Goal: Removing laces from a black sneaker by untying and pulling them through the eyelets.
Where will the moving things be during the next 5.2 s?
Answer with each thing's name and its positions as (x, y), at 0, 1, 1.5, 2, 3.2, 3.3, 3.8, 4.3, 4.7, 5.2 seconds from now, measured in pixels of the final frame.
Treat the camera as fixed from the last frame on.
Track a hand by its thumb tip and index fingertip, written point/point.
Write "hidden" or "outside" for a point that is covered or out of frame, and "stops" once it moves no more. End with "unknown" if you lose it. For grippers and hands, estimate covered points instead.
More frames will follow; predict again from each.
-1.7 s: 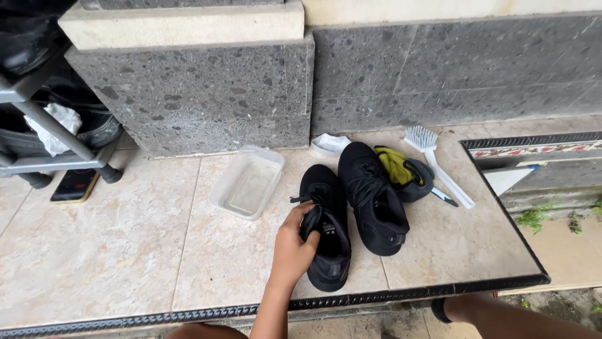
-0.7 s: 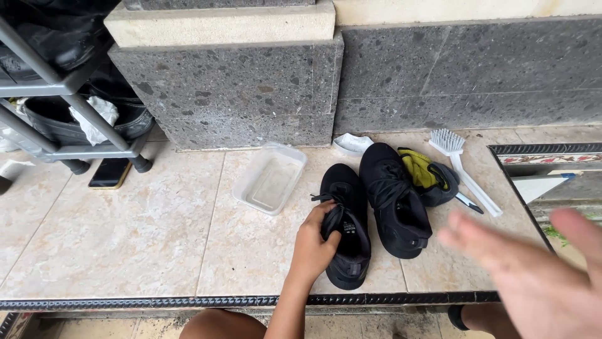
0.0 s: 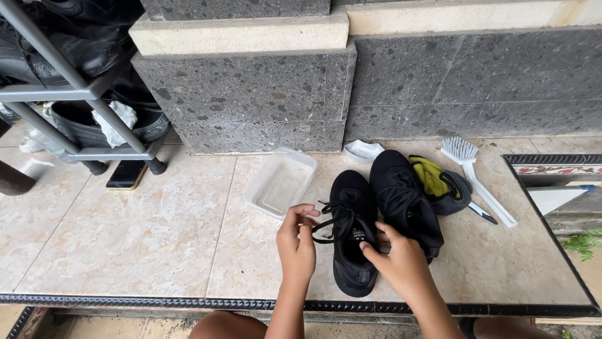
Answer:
black sneaker: (354, 231) (356, 257) (344, 241) (357, 232) (357, 234) (356, 235) (355, 233) (353, 235) (358, 236) (357, 241)
black shoelace: (335, 218) (344, 241) (344, 241) (344, 241) (348, 222) (344, 222) (328, 238) (358, 226) stops
left hand: (304, 226)/(314, 211) (359, 272)/(342, 229) (352, 247)/(321, 243) (361, 236)/(339, 220) (305, 233)/(312, 251) (293, 238)/(303, 255) (239, 281)/(260, 298) (324, 226)/(335, 205) (356, 218)/(361, 211) (346, 216)/(350, 217)
right hand: (361, 246)/(375, 223) (379, 203)/(354, 222) (343, 201)/(325, 206) (391, 240)/(378, 227) (398, 240)/(380, 224) (397, 240)/(379, 224) (396, 238)/(378, 223) (371, 222)/(362, 200) (370, 223)/(365, 216) (366, 230)/(367, 225)

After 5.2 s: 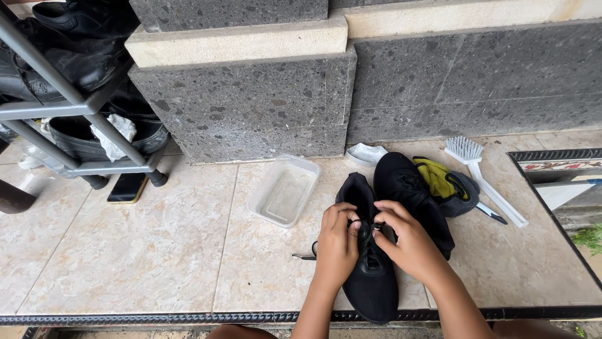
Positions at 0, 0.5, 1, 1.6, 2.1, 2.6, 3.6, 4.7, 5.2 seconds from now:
black sneaker: (412, 201) (412, 201) (412, 201) (412, 201) (412, 201) (418, 206) (417, 205) (426, 212) (426, 212)
black shoelace: (368, 231) (367, 238) (369, 233) (363, 241) (357, 242) (357, 242) (356, 242) (364, 243) (370, 255)
left hand: (355, 222)/(358, 222) (348, 226)/(355, 223) (348, 224)/(352, 228) (348, 226)/(352, 226) (347, 223)/(351, 226) (346, 223)/(350, 227) (349, 225)/(353, 226) (350, 229)/(358, 229) (341, 227)/(350, 232)
right hand: (376, 234)/(375, 229) (383, 232)/(393, 209) (414, 232)/(404, 211) (376, 238)/(386, 255) (391, 233)/(403, 247) (430, 256)/(436, 229) (415, 230)/(436, 218) (400, 241)/(394, 261) (437, 253)/(394, 256)

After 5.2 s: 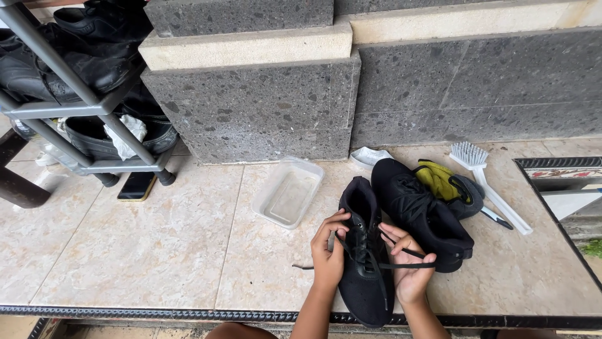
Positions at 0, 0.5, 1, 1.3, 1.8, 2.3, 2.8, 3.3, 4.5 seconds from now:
left hand: (341, 227)/(349, 232) (325, 223)/(341, 225) stops
right hand: (436, 255)/(393, 257) (420, 233)/(400, 236) (395, 238)/(392, 238) (381, 249)/(383, 232) (385, 241)/(379, 236) (413, 227)/(408, 191) (424, 188)/(422, 185) (416, 189)/(406, 186) (454, 190)/(451, 174)

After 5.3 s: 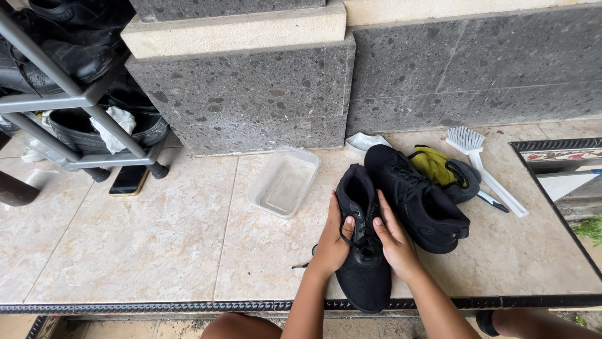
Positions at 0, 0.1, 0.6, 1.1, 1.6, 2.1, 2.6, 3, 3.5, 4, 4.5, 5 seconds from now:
black shoelace: (363, 241) (363, 241) (363, 241) (363, 233) (362, 224) (364, 220) (364, 221) (364, 229) stops
left hand: (352, 218)/(334, 192) (354, 219)/(334, 193) (361, 225)/(342, 194) (345, 218)/(344, 216) (310, 212)/(312, 208) (267, 213)/(284, 211) (274, 233)/(305, 218) (329, 219)/(325, 207) (332, 221)/(327, 208) (337, 219)/(339, 209) (336, 224)/(349, 200) (337, 223)/(354, 215)
right hand: (376, 219)/(379, 192) (375, 220)/(380, 192) (383, 224)/(383, 204) (389, 220)/(388, 224) (449, 208)/(455, 201) (480, 203)/(488, 201) (502, 203)/(494, 189) (391, 222)/(379, 226) (392, 227)/(384, 198) (434, 215)/(435, 181) (410, 225)/(402, 219) (393, 222)/(370, 210)

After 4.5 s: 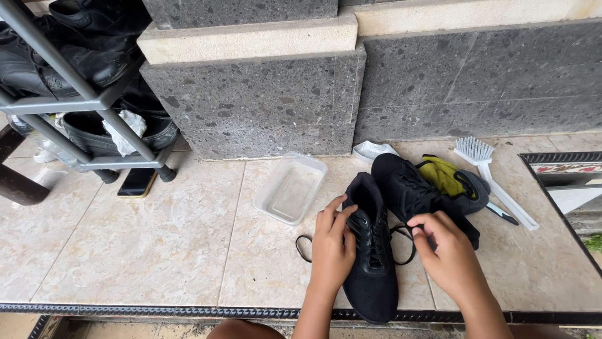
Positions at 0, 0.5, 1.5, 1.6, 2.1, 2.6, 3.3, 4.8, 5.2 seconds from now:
left hand: (343, 232)/(356, 208) (343, 231)/(360, 223) (379, 227)/(380, 215) (378, 227)/(380, 217) (372, 226)/(375, 212) (364, 222)/(369, 224) (382, 231)/(376, 215) (374, 229)/(384, 220) (370, 226)/(378, 221)
right hand: (417, 234)/(409, 228) (400, 231)/(377, 218) (398, 234)/(382, 212) (397, 234)/(382, 213) (396, 226)/(378, 214) (404, 223)/(379, 213) (412, 220)/(380, 214) (424, 226)/(409, 206) (448, 222)/(431, 212)

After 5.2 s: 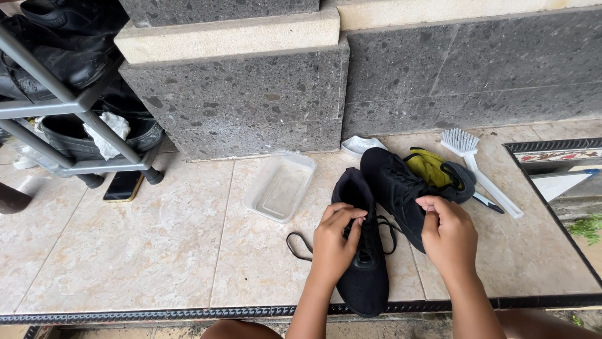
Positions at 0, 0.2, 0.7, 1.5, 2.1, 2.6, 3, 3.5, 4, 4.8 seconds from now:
left hand: (358, 219)/(366, 214) (359, 220)/(365, 215) (347, 216)/(355, 211) (353, 218)/(358, 218) (342, 214)/(350, 214) (362, 221)/(362, 214) (354, 220)/(358, 218) (347, 221)/(359, 217) (356, 223)/(361, 209) (345, 221)/(355, 223)

